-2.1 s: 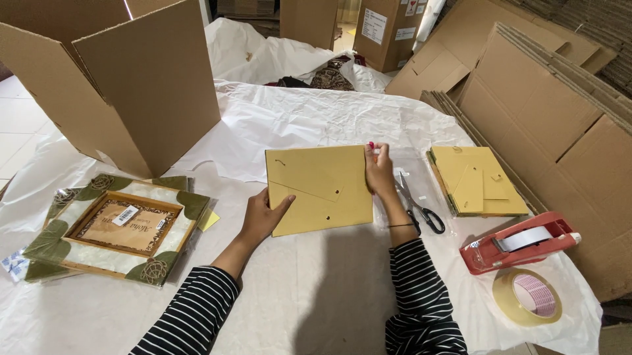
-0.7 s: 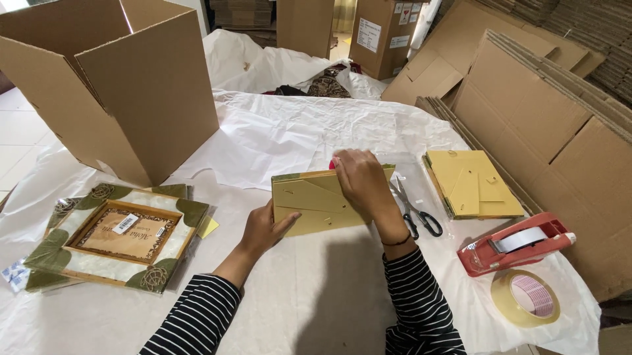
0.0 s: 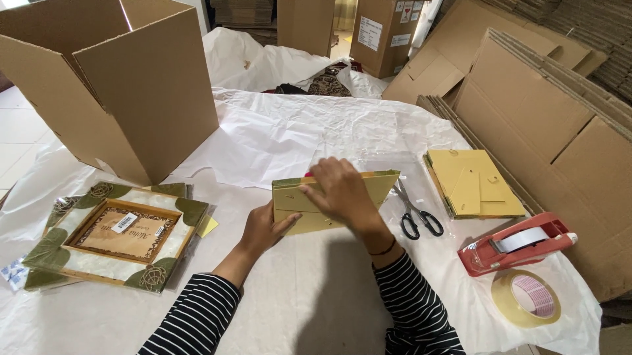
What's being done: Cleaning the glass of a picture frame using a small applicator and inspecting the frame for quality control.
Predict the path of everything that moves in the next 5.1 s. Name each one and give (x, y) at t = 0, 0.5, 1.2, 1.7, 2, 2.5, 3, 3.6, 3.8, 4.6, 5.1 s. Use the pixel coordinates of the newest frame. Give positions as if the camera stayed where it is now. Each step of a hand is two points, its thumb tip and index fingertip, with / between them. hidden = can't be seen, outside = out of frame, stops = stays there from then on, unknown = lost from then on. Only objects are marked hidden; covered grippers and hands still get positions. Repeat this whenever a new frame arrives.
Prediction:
small pink and orange cloth: (309, 176) (337, 168) (346, 173) (319, 181) (349, 180) (326, 187) (331, 191) (337, 196) (345, 195) (367, 188) (322, 188)
right hand: (300, 187)/(312, 177) (319, 177)/(339, 178) (322, 195)/(351, 185) (310, 210)/(322, 190) (347, 208)/(354, 188) (325, 215)/(328, 192) (339, 209)/(330, 190) (337, 207)/(329, 189) (342, 205)/(336, 189) (363, 192)/(358, 185) (321, 196)/(317, 188)

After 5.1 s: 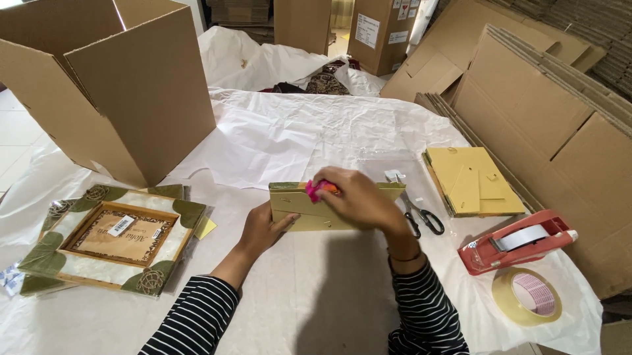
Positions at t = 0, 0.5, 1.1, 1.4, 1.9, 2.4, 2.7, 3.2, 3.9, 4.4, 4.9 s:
green and white picture frame with yellow back: (332, 206) (331, 205) (329, 198) (328, 172) (296, 202) (314, 217) (318, 215) stops
small pink and orange cloth: (319, 189) (343, 189) (338, 181) (330, 183) (301, 209) (320, 192) (302, 190) (296, 232) (287, 245) (291, 244) (304, 200)
left hand: (298, 214)/(286, 213) (299, 212)/(287, 210) (290, 202)/(282, 198) (250, 188)/(263, 180) (247, 182)/(277, 194) (275, 214)/(284, 189) (275, 217)/(285, 189) (274, 200)/(279, 202) stops
right hand: (318, 198)/(314, 189) (336, 211)/(342, 185) (334, 194)/(339, 184) (329, 179)/(328, 181) (301, 213)/(302, 207) (314, 204)/(319, 197) (301, 199)/(301, 195) (290, 236)/(291, 232) (288, 247)/(287, 246) (291, 240)/(293, 242) (305, 205)/(305, 205)

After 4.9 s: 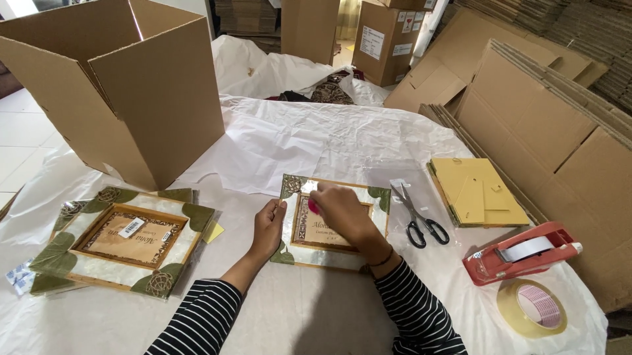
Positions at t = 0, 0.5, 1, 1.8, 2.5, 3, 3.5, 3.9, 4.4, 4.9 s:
small pink and orange cloth: (314, 205) (314, 235) (316, 239) (335, 236) (343, 237) (356, 229) (317, 234) (297, 227) (320, 198) (357, 229)
right hand: (315, 210)/(314, 210) (316, 230)/(316, 232) (321, 234)/(321, 234) (336, 227)/(336, 229) (342, 229)/(342, 233) (356, 227)/(356, 229) (315, 235)/(319, 233) (298, 226)/(301, 225) (322, 198)/(322, 199) (357, 212)/(357, 212)

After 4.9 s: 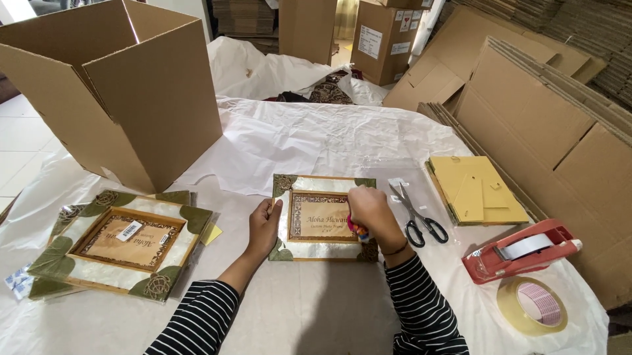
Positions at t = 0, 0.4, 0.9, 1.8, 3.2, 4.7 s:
small pink and orange cloth: (357, 229) (341, 243) (298, 231) (314, 178) (294, 179) (335, 175)
right hand: (355, 212)/(356, 212) (330, 243)/(332, 236) (298, 229)/(298, 227) (314, 182)/(314, 180) (297, 191)/(294, 189) (339, 188)/(335, 186)

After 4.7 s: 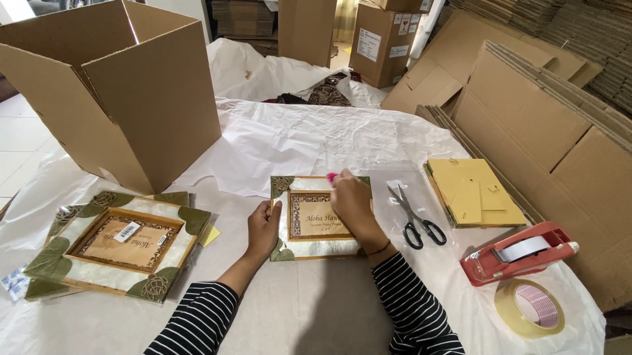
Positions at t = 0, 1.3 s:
small pink and orange cloth: (333, 178) (320, 176)
right hand: (337, 191)/(333, 190) (328, 190)/(320, 188)

